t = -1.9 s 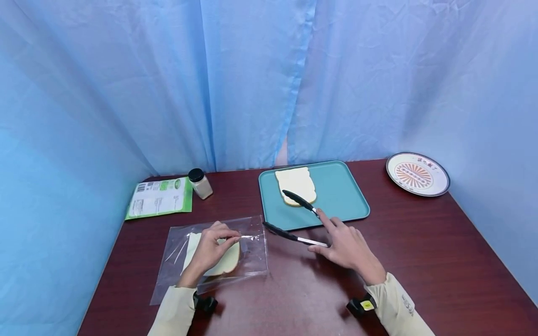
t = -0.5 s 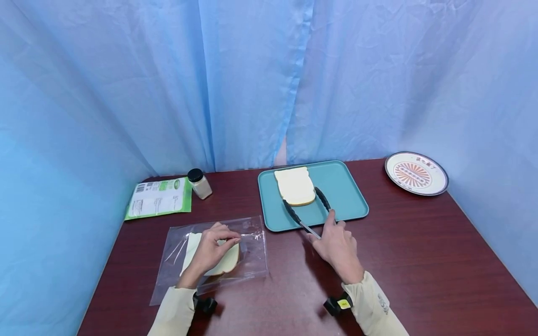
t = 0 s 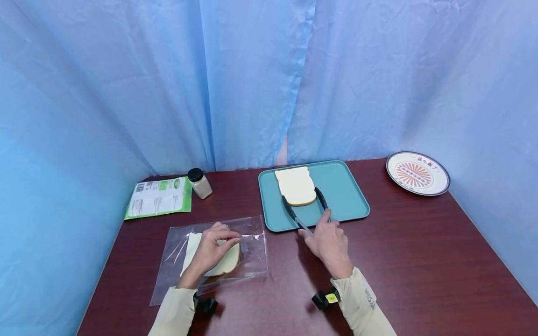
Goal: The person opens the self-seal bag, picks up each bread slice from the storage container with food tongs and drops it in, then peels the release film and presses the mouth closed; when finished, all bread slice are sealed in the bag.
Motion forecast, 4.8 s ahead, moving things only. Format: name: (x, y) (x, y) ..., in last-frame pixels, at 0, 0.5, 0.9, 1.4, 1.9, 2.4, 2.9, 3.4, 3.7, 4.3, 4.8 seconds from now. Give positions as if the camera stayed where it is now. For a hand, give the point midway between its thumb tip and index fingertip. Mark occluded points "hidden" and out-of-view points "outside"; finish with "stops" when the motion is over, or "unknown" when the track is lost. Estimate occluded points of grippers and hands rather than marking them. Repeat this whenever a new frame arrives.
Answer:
metal tongs with black tips: (317, 225) (317, 224) (319, 224) (322, 222) (327, 222) (334, 224) (341, 232) (348, 240) (349, 249) (340, 261) (334, 266)
white bread slice: (296, 186) (296, 186) (296, 185) (298, 180) (298, 178) (300, 181) (298, 190) (299, 202) (297, 213) (282, 237) (275, 248)
right hand: (320, 218) (318, 219) (320, 220) (324, 219) (327, 220) (336, 224) (345, 233) (353, 242) (354, 250) (346, 262) (340, 267)

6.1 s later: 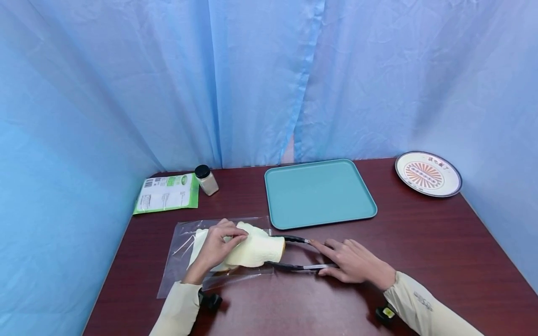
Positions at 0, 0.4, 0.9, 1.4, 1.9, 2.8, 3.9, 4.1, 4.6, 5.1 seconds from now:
metal tongs with black tips: (311, 255) (302, 253) (292, 250) (278, 248) (270, 248) (267, 246) (266, 247) (267, 246) (268, 245) (281, 243)
white bread slice: (254, 247) (247, 249) (237, 248) (226, 248) (218, 249) stops
right hand: (317, 256) (308, 254) (297, 250) (286, 247) (278, 247) (275, 245) (273, 246) (275, 245) (275, 245) (288, 243)

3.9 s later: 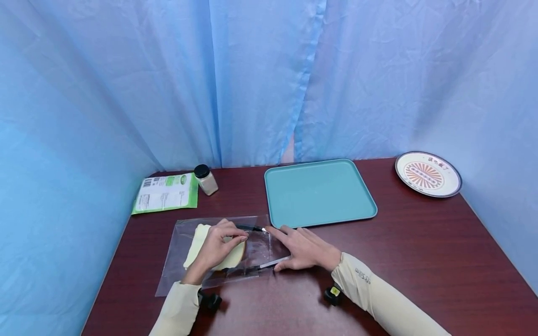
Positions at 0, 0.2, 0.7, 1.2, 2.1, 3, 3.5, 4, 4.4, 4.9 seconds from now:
metal tongs with black tips: (266, 247) (267, 246) (269, 246) (282, 243) (334, 242) (398, 246) (427, 245) (433, 244) (429, 244) (426, 243)
right hand: (273, 247) (275, 245) (276, 245) (288, 244) (339, 241) (400, 244) (432, 242) (436, 240) (432, 242) (425, 245)

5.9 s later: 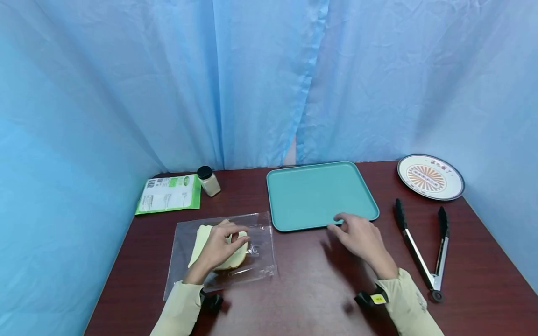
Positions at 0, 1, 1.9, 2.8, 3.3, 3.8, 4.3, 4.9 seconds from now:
left hand: (255, 234) (260, 208) (268, 214) stops
right hand: (334, 223) (274, 207) (270, 211) (272, 210) (273, 213) (278, 214) (284, 216) (292, 220)

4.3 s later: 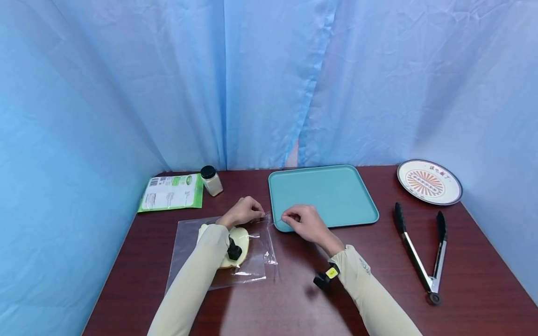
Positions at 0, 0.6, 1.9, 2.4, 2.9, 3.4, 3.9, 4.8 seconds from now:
thin clear release film strip: (271, 244) (270, 242) (289, 242) (304, 241) (318, 248) (332, 252) (342, 257) (345, 262)
right hand: (286, 216) (295, 220) (329, 229) (341, 232) (358, 235) (372, 238) (377, 237) (376, 233)

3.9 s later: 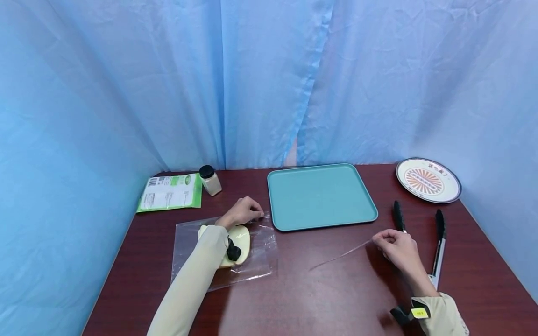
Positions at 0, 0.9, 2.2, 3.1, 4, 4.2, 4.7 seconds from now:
white bread slice: (223, 245) (223, 245) (223, 245) (223, 254) (223, 270) stops
clear self-seal plastic bag: (224, 252) (223, 252) (224, 252) (223, 260) (226, 277) stops
left hand: (268, 214) (268, 214) (256, 213) (242, 213) (203, 240) (198, 245) (202, 238)
right hand: (376, 235) (375, 232) (287, 265) (270, 284) (265, 252) (263, 249) (259, 227)

